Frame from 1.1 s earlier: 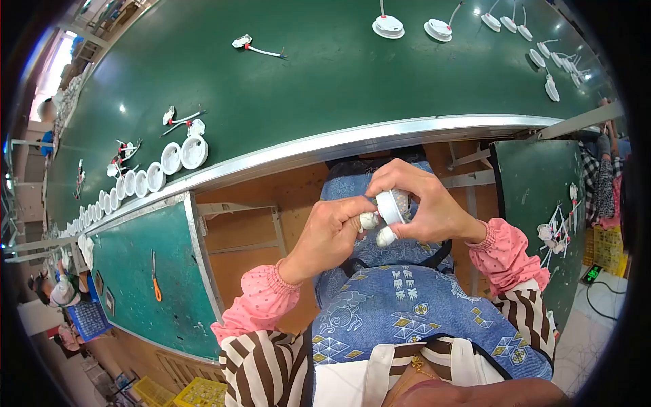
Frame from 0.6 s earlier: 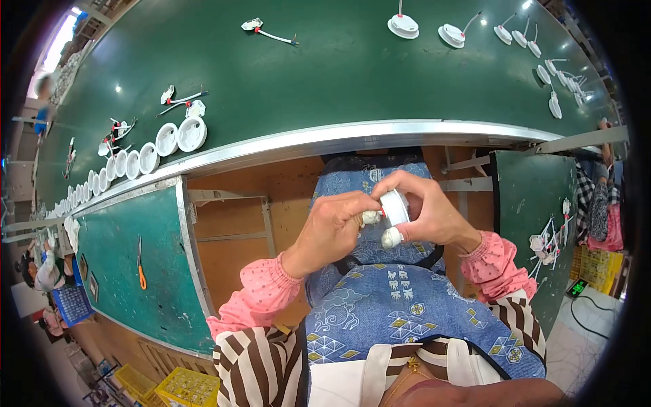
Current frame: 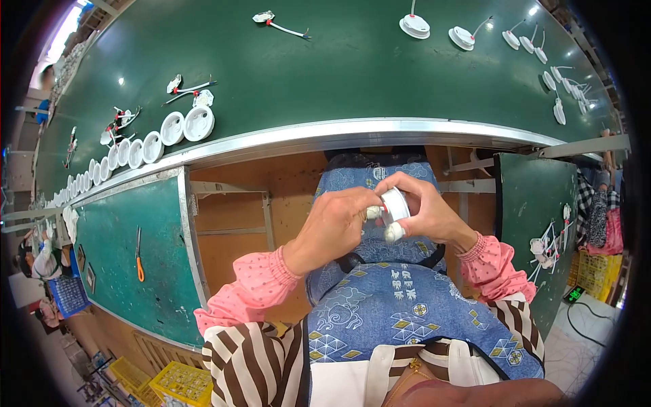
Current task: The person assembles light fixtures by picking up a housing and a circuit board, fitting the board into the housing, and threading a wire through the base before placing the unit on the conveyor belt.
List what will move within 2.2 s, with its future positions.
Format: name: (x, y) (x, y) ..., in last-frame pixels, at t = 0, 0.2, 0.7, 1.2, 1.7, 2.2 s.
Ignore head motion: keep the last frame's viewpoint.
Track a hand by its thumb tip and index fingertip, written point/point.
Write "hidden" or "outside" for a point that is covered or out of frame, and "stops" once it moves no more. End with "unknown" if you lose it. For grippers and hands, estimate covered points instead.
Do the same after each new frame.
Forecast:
white round light housing with wired board: (395, 207) (394, 211) (387, 197) (383, 195) (374, 194) (376, 202)
left hand: (365, 208)/(380, 205) (364, 206)/(378, 201) (372, 210)/(379, 202) (372, 213)/(380, 210) (369, 208)/(373, 218) (366, 193)/(367, 197)
right hand: (390, 231)/(378, 197) (395, 221)/(375, 196) (378, 189)/(367, 173) (375, 194)/(372, 181) (368, 184)/(366, 180) (370, 170)/(361, 190)

